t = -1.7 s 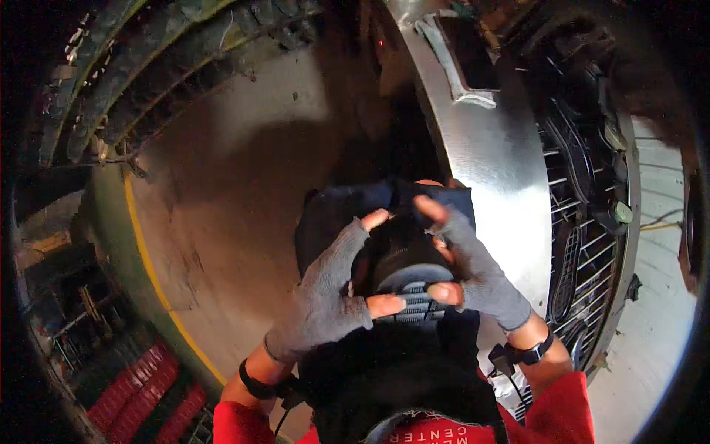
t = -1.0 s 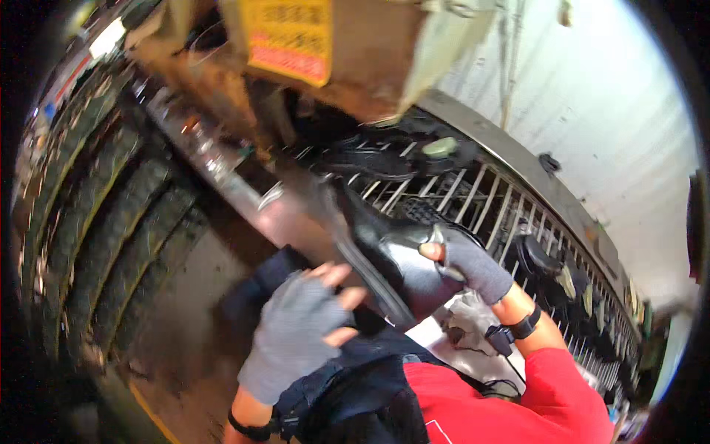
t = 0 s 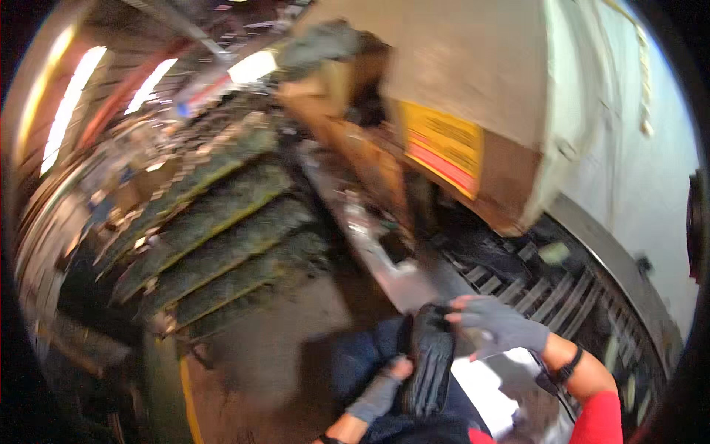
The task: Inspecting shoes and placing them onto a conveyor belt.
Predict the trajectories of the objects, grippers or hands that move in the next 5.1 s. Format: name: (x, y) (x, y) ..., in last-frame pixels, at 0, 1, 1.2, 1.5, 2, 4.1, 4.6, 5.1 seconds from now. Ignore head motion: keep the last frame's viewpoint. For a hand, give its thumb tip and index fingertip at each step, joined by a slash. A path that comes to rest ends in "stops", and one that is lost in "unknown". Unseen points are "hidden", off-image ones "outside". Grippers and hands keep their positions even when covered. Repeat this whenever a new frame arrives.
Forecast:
black rubber sole: (429, 361) (414, 368) (417, 373) (409, 395) (395, 354) (368, 377) (423, 353) (378, 334)
black leather shoe upper on last: (551, 255) (561, 301) (560, 315) (501, 349) (418, 381) (360, 410) (415, 399) (393, 366)
left hand: (404, 363)/(411, 357) (410, 372)/(412, 369) (406, 376)/(396, 366) (402, 361)/(388, 337) (366, 338)/(382, 327) (320, 407)/(342, 358) (418, 393)/(407, 345) (399, 352)/(360, 330)
right hand: (476, 354)/(459, 313) (569, 293)/(559, 297) (573, 302)/(562, 306) (527, 361)/(516, 351) (437, 373)/(421, 390) (406, 403)/(397, 380) (415, 371)/(406, 331) (430, 406)/(433, 355)

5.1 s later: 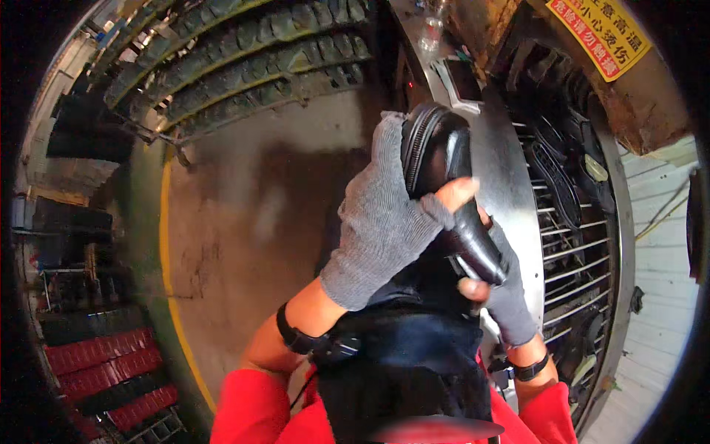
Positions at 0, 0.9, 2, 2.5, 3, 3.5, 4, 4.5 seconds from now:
black rubber sole: (417, 155) (411, 230) (417, 214) (413, 206) (381, 188) (398, 268) (539, 266) (578, 318)
black leather shoe upper on last: (457, 205) (416, 244) (415, 187) (409, 172) (428, 207) (437, 274) (559, 292) (574, 345)
left hand: (476, 187)/(425, 128) (384, 279)/(416, 269) (411, 218)/(399, 188) (405, 236)/(398, 162) (435, 388)/(542, 309) (424, 179)/(423, 158) (414, 211)/(421, 195) (415, 209)/(423, 199)
right hand: (464, 288)/(479, 215) (442, 204)/(444, 179) (431, 216)/(436, 192) (432, 190)/(421, 169) (532, 252)/(486, 231) (455, 247)/(428, 250) (578, 292)/(568, 274) (546, 254)/(558, 242)

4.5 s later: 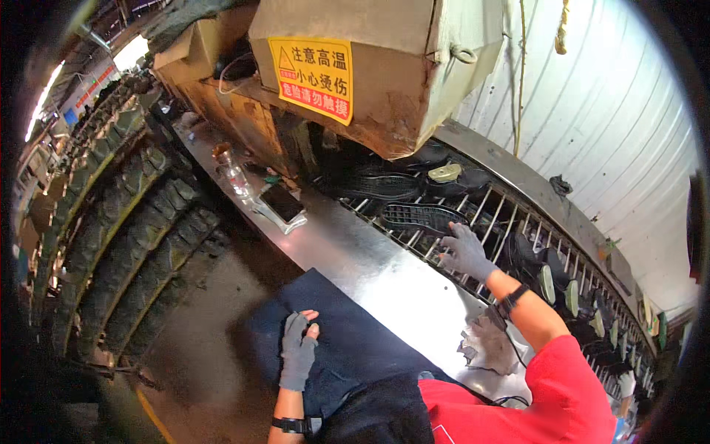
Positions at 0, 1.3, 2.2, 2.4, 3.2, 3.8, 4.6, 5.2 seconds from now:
black rubber sole: (422, 218) (359, 313) (344, 288) (316, 319) (284, 316) (292, 318) (287, 356) (305, 310)
black leather shoe upper on last: (455, 178) (478, 246) (324, 352) (340, 340) (324, 354) (302, 363) (295, 410) (308, 380)
left hand: (316, 327)/(316, 316) (343, 330)/(349, 326) (281, 321)/(289, 289) (292, 297)/(297, 278) (229, 319)/(260, 289) (239, 336)/(269, 302) (260, 415)/(263, 358) (300, 381)/(287, 321)
right hand: (443, 258)/(445, 239) (485, 231)/(482, 221) (365, 329)/(340, 333) (363, 321)/(349, 339) (345, 326)/(330, 347) (343, 331)/(332, 357) (330, 384)/(308, 359) (319, 335)/(326, 312)

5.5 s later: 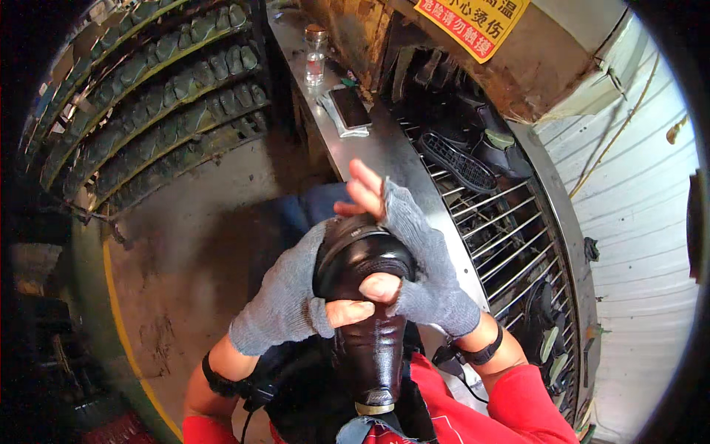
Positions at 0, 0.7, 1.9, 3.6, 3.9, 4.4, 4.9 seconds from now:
black rubber sole: (353, 235) (326, 229) (308, 267) (308, 267) (305, 237) (524, 286) hidden
black leather shoe upper on last: (368, 316) (345, 304) (298, 283) (291, 209) (374, 226) (552, 293) (544, 291)
left hand: (365, 308)/(358, 221) (367, 281)/(316, 202) (297, 303)/(321, 292) (308, 292)/(297, 213) (412, 325)/(448, 287) (264, 284)/(264, 274) (276, 274)/(273, 265)
right hand: (362, 287)/(352, 190) (392, 300)/(379, 198) (335, 238)/(335, 206) (324, 271)/(306, 214) (438, 247)/(410, 232) (532, 301)/(549, 299) (534, 304)/(558, 293)

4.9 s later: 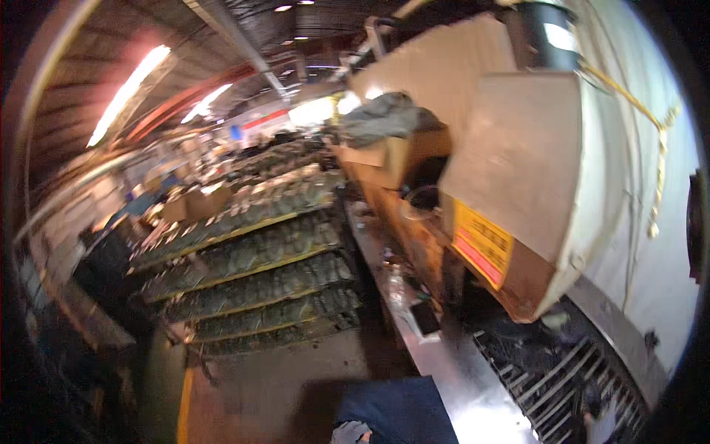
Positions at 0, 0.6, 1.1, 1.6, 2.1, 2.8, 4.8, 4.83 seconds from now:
black rubber sole: (524, 355) (524, 355) (524, 355) (514, 357) (431, 395) (420, 425) (387, 399) (387, 399)
black leather shoe upper on last: (560, 324) (560, 324) (560, 324) (560, 324) (560, 324) (559, 360) (432, 413) (425, 415)
left hand: (367, 433)/(366, 427) (372, 432)/(369, 428) (369, 432)/(367, 432) (398, 429)/(400, 423) (423, 430)/(421, 425) (419, 436)/(424, 437) (355, 372)/(387, 361) (357, 370)/(387, 360)
right hand: (590, 415)/(613, 394) (590, 408)/(615, 389) (577, 400)/(596, 377) (524, 384)/(528, 371) (483, 377)/(484, 358) (567, 373)/(570, 357) (469, 399)/(429, 417) (458, 403)/(423, 418)

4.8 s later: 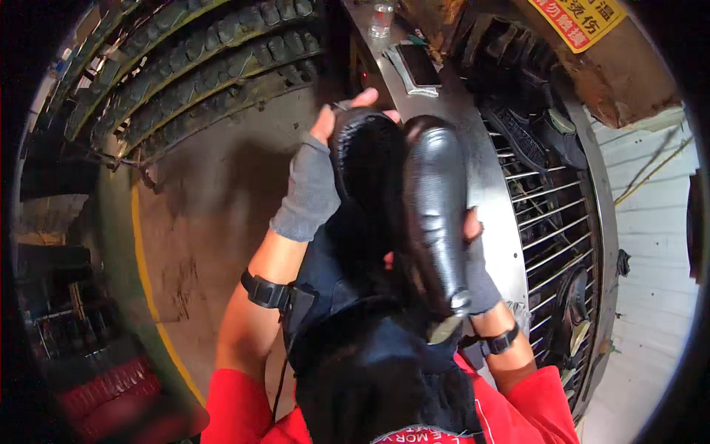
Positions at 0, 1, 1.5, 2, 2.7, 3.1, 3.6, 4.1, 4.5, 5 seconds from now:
black rubber sole: (366, 172) (366, 158) (344, 210) (441, 180) (380, 146) (402, 197) (388, 232) (382, 228) (391, 210) (380, 178)
black leather shoe upper on last: (435, 216) (392, 236) (346, 282) (460, 275) (429, 205) (450, 241) (396, 249) (386, 211) (380, 190) (376, 159)
left hand: (323, 108)/(377, 100) (382, 253)/(363, 130) (284, 266)/(302, 170) (430, 256)/(424, 167) (438, 187)/(372, 122) (436, 266)/(379, 190) (367, 274)/(402, 264) (377, 220)/(354, 171) (385, 261)/(382, 218) (375, 202)/(359, 165)
right hand: (480, 209)/(415, 218) (432, 225)/(397, 241) (398, 263)/(401, 232) (495, 198)/(527, 115) (468, 277)/(449, 207) (508, 242)/(467, 232) (424, 194)/(410, 165) (396, 191)/(394, 173) (413, 245)/(417, 212) (395, 184)/(392, 164)

